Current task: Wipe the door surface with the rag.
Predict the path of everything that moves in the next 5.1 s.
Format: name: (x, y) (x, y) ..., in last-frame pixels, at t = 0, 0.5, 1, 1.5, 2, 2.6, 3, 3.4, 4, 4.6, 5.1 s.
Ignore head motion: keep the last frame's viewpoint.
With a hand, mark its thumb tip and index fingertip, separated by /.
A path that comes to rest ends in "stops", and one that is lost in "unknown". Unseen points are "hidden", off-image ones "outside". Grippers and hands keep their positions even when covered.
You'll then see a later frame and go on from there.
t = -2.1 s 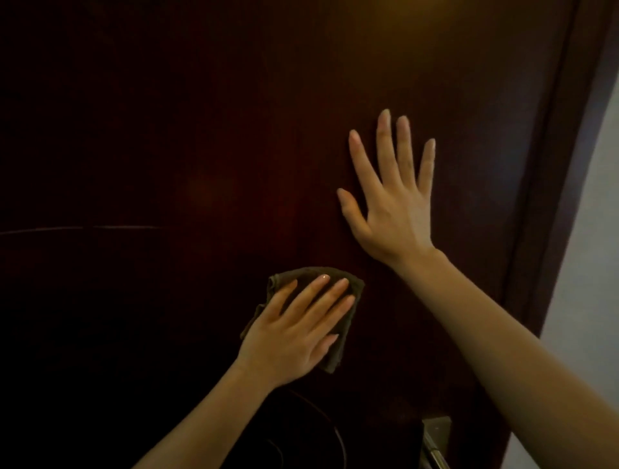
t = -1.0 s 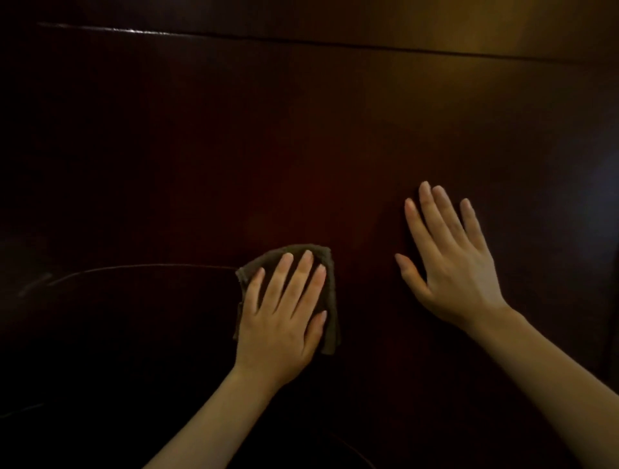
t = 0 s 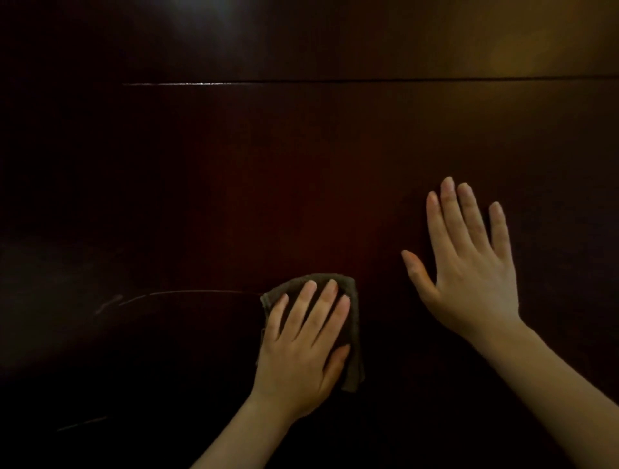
olive-brown folded rag: (311, 329) (277, 297) (268, 308) (229, 277) (220, 310) (194, 320) (179, 299) (154, 297) (144, 298) (111, 305) (94, 300)
left hand: (342, 338)/(339, 289) (307, 301)/(297, 258) (297, 311)/(291, 267) (251, 273)/(233, 238) (243, 307)/(229, 271) (215, 316)/(203, 281) (200, 299)/(191, 263) (177, 300)/(168, 263) (167, 297)/(152, 263) (134, 303)/(117, 269) (114, 299)/(91, 269)
right hand: (405, 247)/(436, 192) (404, 245)/(433, 192) (308, 214)/(329, 159) (296, 233)/(318, 173) (294, 234)/(308, 179) (291, 234)/(306, 179) (247, 223)/(266, 171) (201, 226)/(219, 174) stops

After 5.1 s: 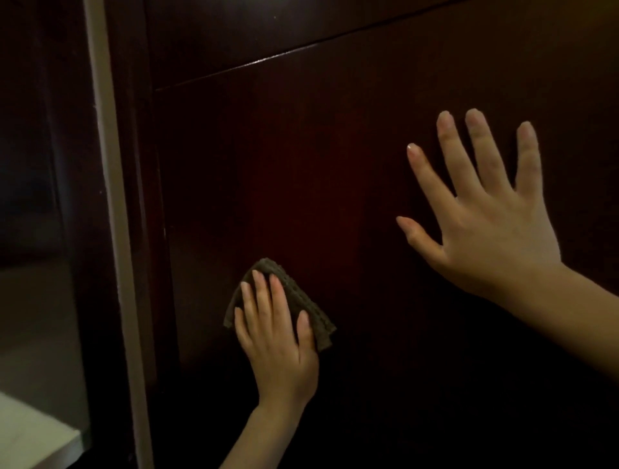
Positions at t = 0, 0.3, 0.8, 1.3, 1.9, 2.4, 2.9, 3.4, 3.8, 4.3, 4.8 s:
olive-brown folded rag: (278, 309) (251, 296) (244, 293) (246, 356) (231, 377) (243, 395) (256, 413) (224, 435) (198, 345) (246, 389) (267, 399)
left hand: (298, 307)/(266, 274) (271, 293)/(236, 267) (264, 290)/(233, 261) (265, 353)/(235, 324) (248, 369)/(219, 341) (257, 384)/(227, 358) (269, 396)/(237, 373) (227, 413)/(194, 405) (216, 335)/(187, 313) (265, 384)/(227, 355) (288, 391)/(262, 360)
right hand: (400, 216)/(418, 141) (399, 217)/(417, 139) (386, 225)/(389, 160) (302, 274)/(294, 217) (298, 275)/(291, 216) (297, 281)/(289, 220) (297, 281)/(288, 220) (297, 281)/(289, 220) (297, 280)/(289, 222) (302, 277)/(292, 219) (362, 271)/(352, 213)

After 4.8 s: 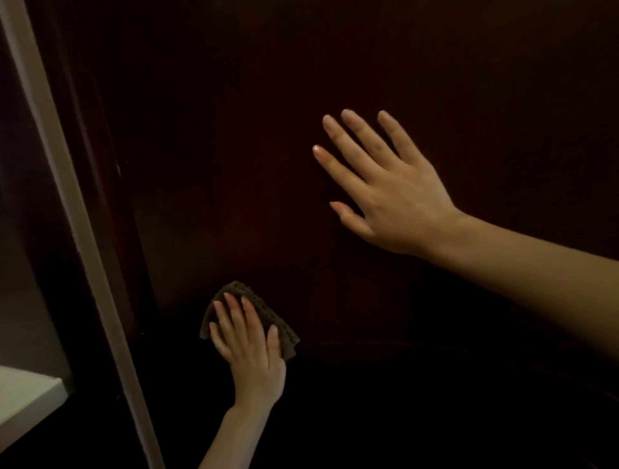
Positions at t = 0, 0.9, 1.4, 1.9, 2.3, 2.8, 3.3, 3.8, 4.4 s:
olive-brown folded rag: (248, 326) (304, 319) (346, 327) (380, 327) (410, 319) (451, 313) (471, 333) (502, 347) (521, 371)
left hand: (267, 316)/(240, 294) (325, 308)/(300, 286) (376, 325)/(355, 297) (418, 335)/(405, 295) (445, 328)/(444, 282) (488, 330)/(504, 284) (502, 351)/(531, 310) (526, 365)/(572, 333) (548, 394)/(593, 366)
right hand: (332, 195)/(321, 137) (422, 211)/(430, 143) (453, 204)/(473, 129) (513, 209)/(548, 133) (554, 220)/(586, 145) (568, 258)/(593, 193) (585, 268)/(604, 208) (587, 271)/(608, 210) (609, 282)/outside

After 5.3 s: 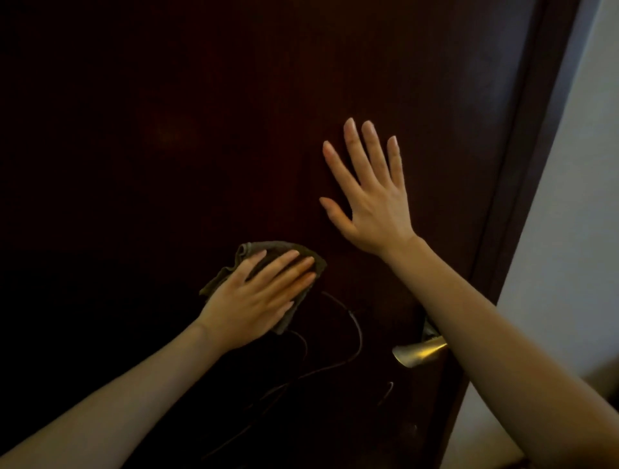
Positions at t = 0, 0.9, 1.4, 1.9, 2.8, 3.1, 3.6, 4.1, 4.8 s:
olive-brown folded rag: (268, 284) (305, 313) (312, 315) (317, 324) (319, 335) (323, 346) (336, 346) (352, 342) (281, 348)
left hand: (291, 299)/(314, 266) (312, 333)/(348, 313) (320, 337)/(352, 316) (327, 341)/(358, 317) (345, 349)/(353, 315) (346, 363)/(351, 331) (359, 363)/(361, 330) (371, 361)/(371, 326) (310, 357)/(302, 326)
right hand: (322, 190)/(331, 137) (366, 208)/(390, 172) (377, 222)/(400, 187) (375, 222)/(400, 186) (360, 254)/(384, 214) (344, 256)/(376, 220) (346, 270)/(372, 232) stops

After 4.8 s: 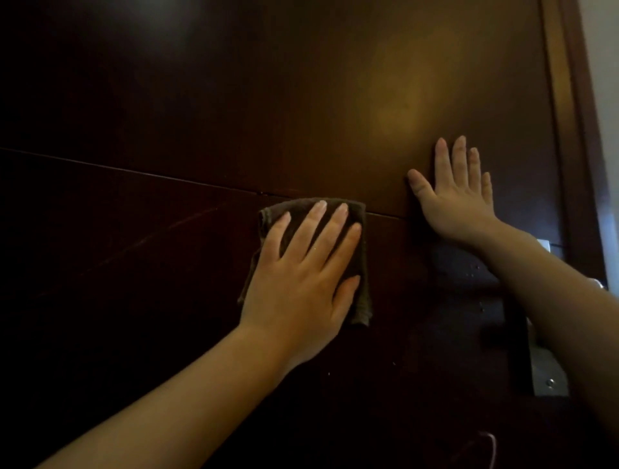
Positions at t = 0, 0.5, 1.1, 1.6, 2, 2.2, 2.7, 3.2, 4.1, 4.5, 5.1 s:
olive-brown folded rag: (309, 261) (276, 243) (226, 263) (187, 271) (128, 280) (102, 263) (14, 263) outside outside outside outside
left hand: (354, 277)/(348, 228) (320, 255)/(318, 207) (271, 278)/(276, 227) (223, 289)/(238, 235) (167, 293)/(185, 235) (145, 273)/(158, 218) (59, 276)/(80, 217) (29, 255)/(34, 195) outside outside outside
right hand: (409, 171)/(438, 137) (408, 171)/(437, 137) (359, 203)/(397, 172) (323, 221)/(361, 183) (240, 191)/(275, 142) (225, 181)/(258, 138) (223, 189)/(265, 147) (172, 190)/(221, 138) (73, 172)/(124, 117) (69, 170)/(120, 115) (79, 171)/(127, 117)

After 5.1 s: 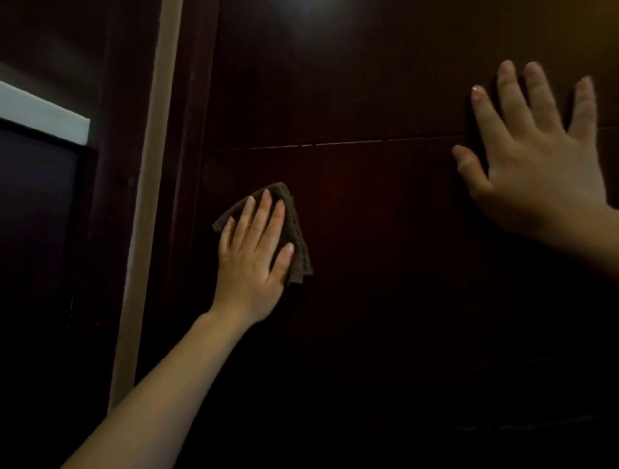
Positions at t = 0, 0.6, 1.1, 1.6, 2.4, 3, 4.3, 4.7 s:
olive-brown folded rag: (265, 236) (226, 232) (219, 285) (225, 321) (304, 383) (389, 401) (446, 380) (458, 419)
left hand: (289, 240)/(272, 198) (250, 230)/(228, 192) (242, 285)/(219, 252) (249, 319)/(234, 279) (336, 383)/(324, 342) (438, 422)/(436, 364) (500, 401)/(494, 339) (514, 437)/(493, 368)
right hand: (454, 145)/(481, 81) (454, 147)/(486, 81) (456, 143)/(487, 75) (454, 146)/(483, 81) (459, 154)/(478, 91) (574, 186)/(565, 119) outside outside

